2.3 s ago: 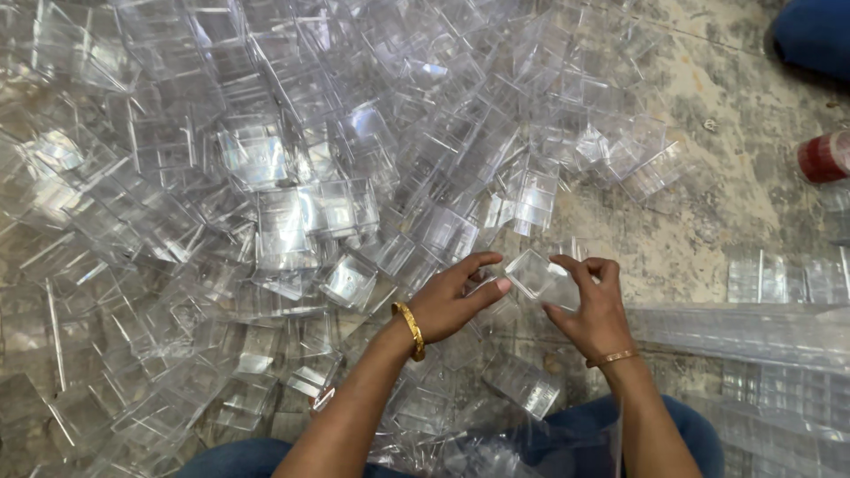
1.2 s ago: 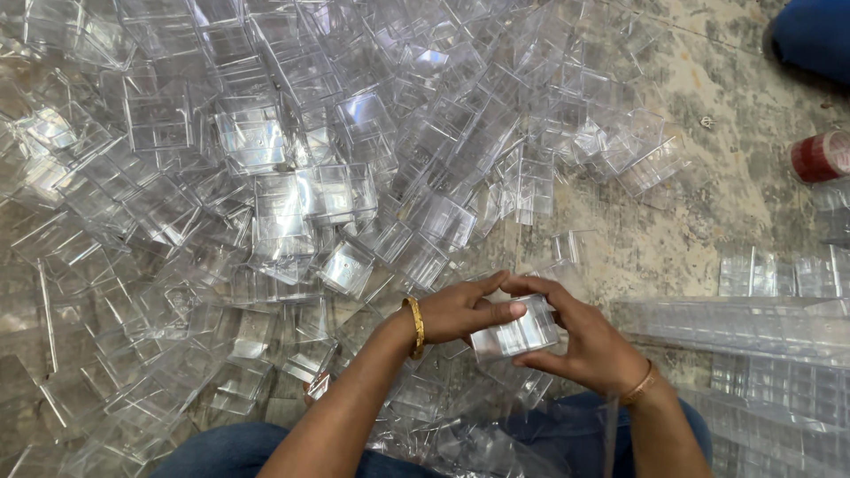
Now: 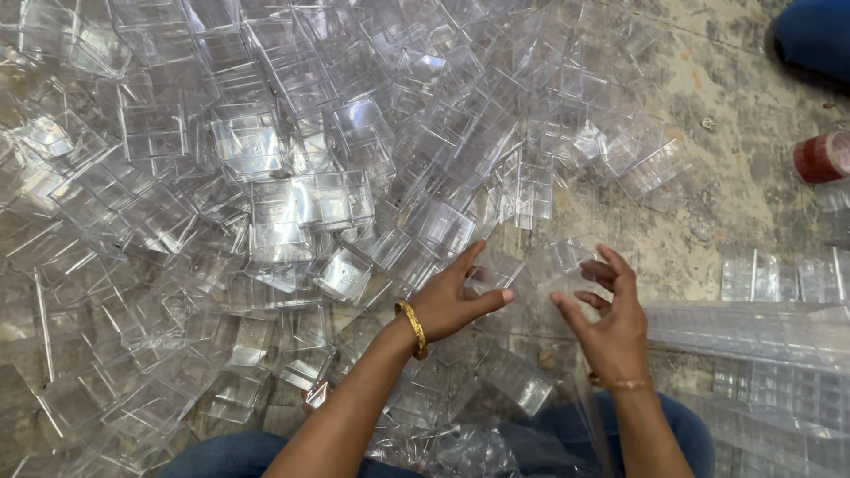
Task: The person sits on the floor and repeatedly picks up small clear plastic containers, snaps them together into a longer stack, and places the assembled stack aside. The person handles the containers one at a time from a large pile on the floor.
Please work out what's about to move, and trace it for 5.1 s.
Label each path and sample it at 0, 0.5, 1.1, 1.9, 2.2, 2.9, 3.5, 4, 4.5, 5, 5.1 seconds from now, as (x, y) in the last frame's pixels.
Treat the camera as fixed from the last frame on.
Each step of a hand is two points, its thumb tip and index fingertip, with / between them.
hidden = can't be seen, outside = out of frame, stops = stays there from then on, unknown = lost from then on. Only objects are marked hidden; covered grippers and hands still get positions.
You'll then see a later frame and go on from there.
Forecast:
stack of clear plastic containers: (497, 275) (516, 276) (510, 279) (512, 257) (492, 237) (529, 264) (523, 277) (475, 215) (505, 231) (527, 303) (527, 295)
small clear plastic container: hidden hidden hidden hidden hidden hidden hidden hidden (582, 255) (596, 245) (596, 245)
left hand: (506, 300)/(475, 244) (520, 312)/(494, 246) (520, 323)/(499, 248) (510, 267)/(483, 209) (480, 241)/(467, 193) (519, 282)/(497, 241) (518, 269)/(512, 226) (460, 211)/(449, 182) (505, 248)/(475, 221) (525, 312)/(508, 285) (524, 296)/(507, 262)
right hand: (553, 301)/(590, 252) (570, 300)/(567, 264) (600, 255)/(621, 239) (568, 256)/(557, 236) (490, 330)/(481, 283) (586, 253)/(589, 227) (574, 271)/(588, 233) (473, 353)/(463, 308) (552, 282)/(586, 243) (564, 281)/(541, 241) (577, 250)/(536, 223)

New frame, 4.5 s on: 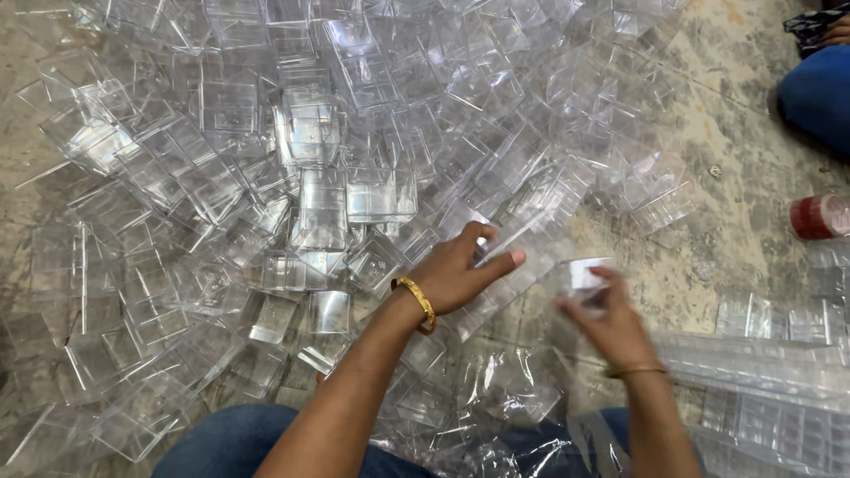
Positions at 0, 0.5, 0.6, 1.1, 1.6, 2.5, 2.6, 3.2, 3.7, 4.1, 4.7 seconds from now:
stack of clear plastic containers: (521, 246) (534, 317) (535, 309) (517, 247) (559, 254) (451, 180) (448, 186) (476, 230) (481, 221) (476, 221) (502, 196)
small clear plastic container: (587, 279) (608, 267) stops
left hand: (522, 260)/(491, 233) (533, 324)/(515, 299) (533, 309)/(516, 277) (499, 243)/(479, 244) (512, 265)/(492, 267) (422, 181)/(450, 173) (419, 180)/(449, 172) (458, 202)/(445, 180) (473, 206)/(438, 170) (463, 207)/(433, 176) (519, 274)/(467, 184)
right hand: (556, 302)/(591, 268) (576, 298)/(552, 260) (591, 269)/(549, 242) (556, 225)/(599, 192) (596, 251)/(648, 211) (533, 359)/(531, 282) (502, 372)/(495, 292) (524, 343)/(521, 291) (534, 345)/(529, 293) (541, 347)/(531, 293) (533, 314)/(544, 260)

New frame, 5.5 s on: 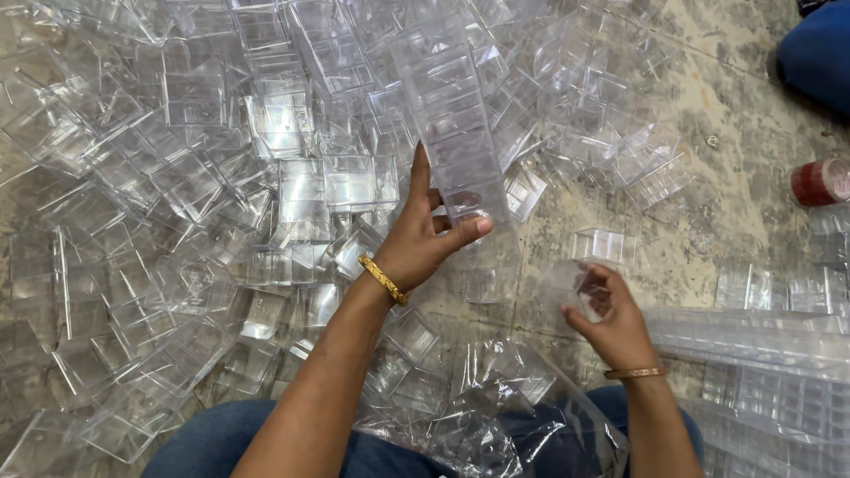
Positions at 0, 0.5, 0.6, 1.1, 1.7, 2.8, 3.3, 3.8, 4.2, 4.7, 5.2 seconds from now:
stack of clear plastic containers: (452, 130) (460, 132) (459, 132) (464, 131) (484, 143) (529, 266) (559, 263) (577, 261) (579, 267) (508, 352) (477, 369)
clear plastic bag: (525, 409) (465, 457) (466, 458) (476, 452) stops
small clear plastic container: (602, 247) (602, 247) (602, 247) (602, 247) (602, 247) (663, 219) (613, 232) hidden hidden hidden hidden
left hand: (488, 226)/(419, 135) (495, 235)/(430, 137) (495, 236)/(431, 140) (495, 237)/(432, 143) (502, 246)/(443, 148) (484, 339)/(494, 245) (478, 336)/(505, 250) (485, 311)/(498, 239) (487, 241)/(466, 194) (465, 204)/(458, 166) (472, 246)/(469, 229)
right hand: (559, 309)/(580, 265) outside outside/(483, 459) (527, 410)/(558, 367) (522, 396)/(564, 354) (666, 243)/(660, 210) (619, 252)/(606, 223) (663, 258)/(661, 220) (659, 272)/(675, 239) (544, 309)/(554, 294) (530, 410)/(531, 384)

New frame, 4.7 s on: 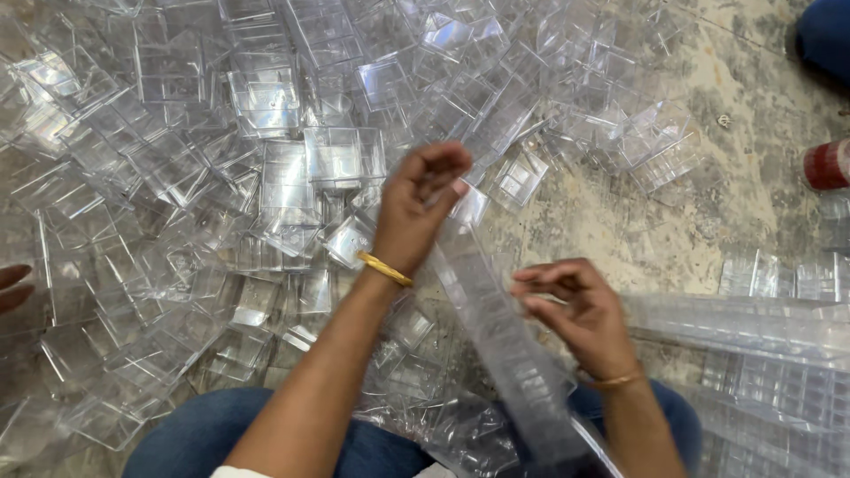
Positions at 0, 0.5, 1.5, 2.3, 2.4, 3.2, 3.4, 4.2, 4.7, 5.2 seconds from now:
stack of clear plastic containers: (505, 339) (474, 354) (492, 302) (505, 256) (502, 255) (610, 294) (591, 286) (585, 294) (568, 299) (553, 296)
left hand: (463, 187)/(456, 147) (470, 230)/(468, 213) (454, 165)/(451, 141) (509, 234)/(502, 186) (505, 234)/(494, 178) (494, 357)/(524, 281) (482, 348)/(512, 275) (463, 344)/(495, 278) stops
right hand: (543, 295)/(553, 280) (527, 395)/(529, 369) (539, 425)/(523, 335) (503, 369)/(538, 279) (512, 376)/(542, 284) (645, 304)/(756, 273) (664, 299)/(720, 264) (712, 289)/(678, 272) (684, 294)/(670, 278) (748, 295)/(729, 274)

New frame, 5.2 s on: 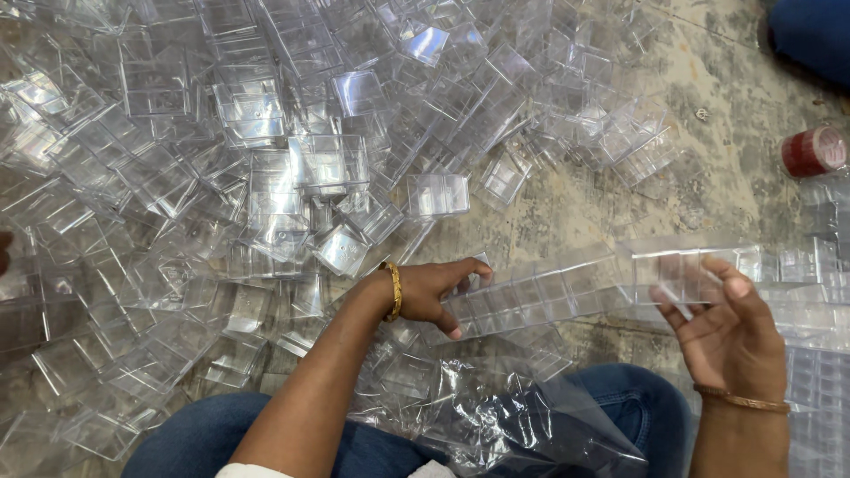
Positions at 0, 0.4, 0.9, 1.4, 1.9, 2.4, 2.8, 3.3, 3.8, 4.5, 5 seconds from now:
stack of clear plastic containers: (545, 292) (541, 267) (536, 231) (540, 226) (542, 222) (542, 233) (523, 255) (521, 255) (535, 292) (532, 254) (562, 276)
small clear plastic container: hidden hidden (532, 347) (532, 347) (536, 344) (560, 334) (575, 340) stops
small clear plastic container: (647, 157) (647, 157) (647, 157) (647, 157) (647, 157) (647, 157) (647, 157) (647, 157) (647, 157) (637, 181) (634, 178)
left hand: (457, 341)/(488, 276) (463, 328)/(492, 257) (469, 305)/(485, 225) (474, 304)/(485, 219) (476, 305)/(487, 220) (471, 305)/(484, 226) (461, 317)/(478, 246) (458, 318)/(471, 249) (451, 331)/(479, 269) (456, 314)/(470, 244) (461, 323)/(485, 253)
right hand: (732, 283)/(714, 263) (795, 293)/(767, 265) (615, 339)/(641, 291) (542, 397)/(571, 350) (532, 368)/(557, 323) (552, 330)/(581, 308) (614, 219)/(660, 189) (646, 225)/(668, 200) (615, 268)/(601, 216) (663, 226)/(653, 219) (692, 277)/(671, 281)

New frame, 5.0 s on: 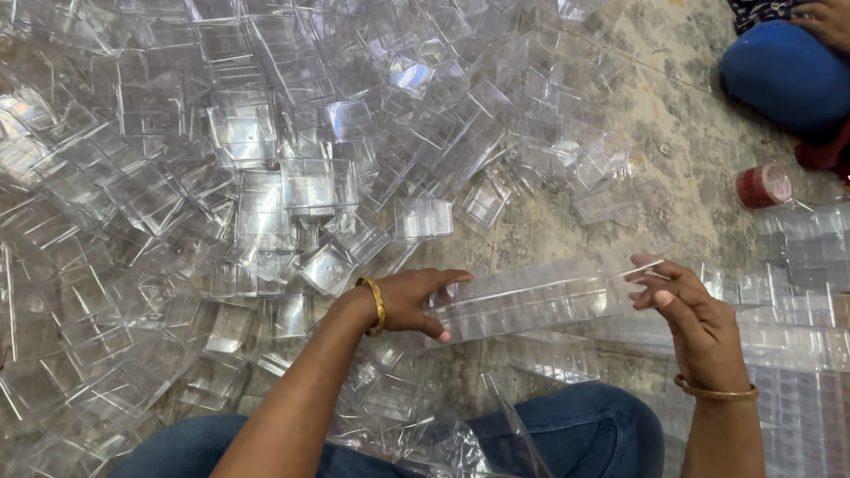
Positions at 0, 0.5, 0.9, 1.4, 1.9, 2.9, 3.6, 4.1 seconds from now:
stack of clear plastic containers: (542, 297) (537, 300) (560, 275) (556, 268) (562, 282) (513, 194) (492, 205) (495, 201)
left hand: (443, 344)/(468, 275) (466, 328)/(460, 281) (457, 251)/(451, 208) (452, 257)/(450, 213) (465, 311)/(462, 253) (470, 284)/(457, 236) (448, 235)/(457, 221) (436, 225)/(455, 246)
right hand: (663, 298)/(643, 302) (658, 284)/(635, 299) (647, 326)/(677, 267) (665, 302)/(678, 256) (675, 313)/(708, 263) (498, 319)/(515, 279) (479, 315)/(490, 270) (464, 315)/(484, 262)

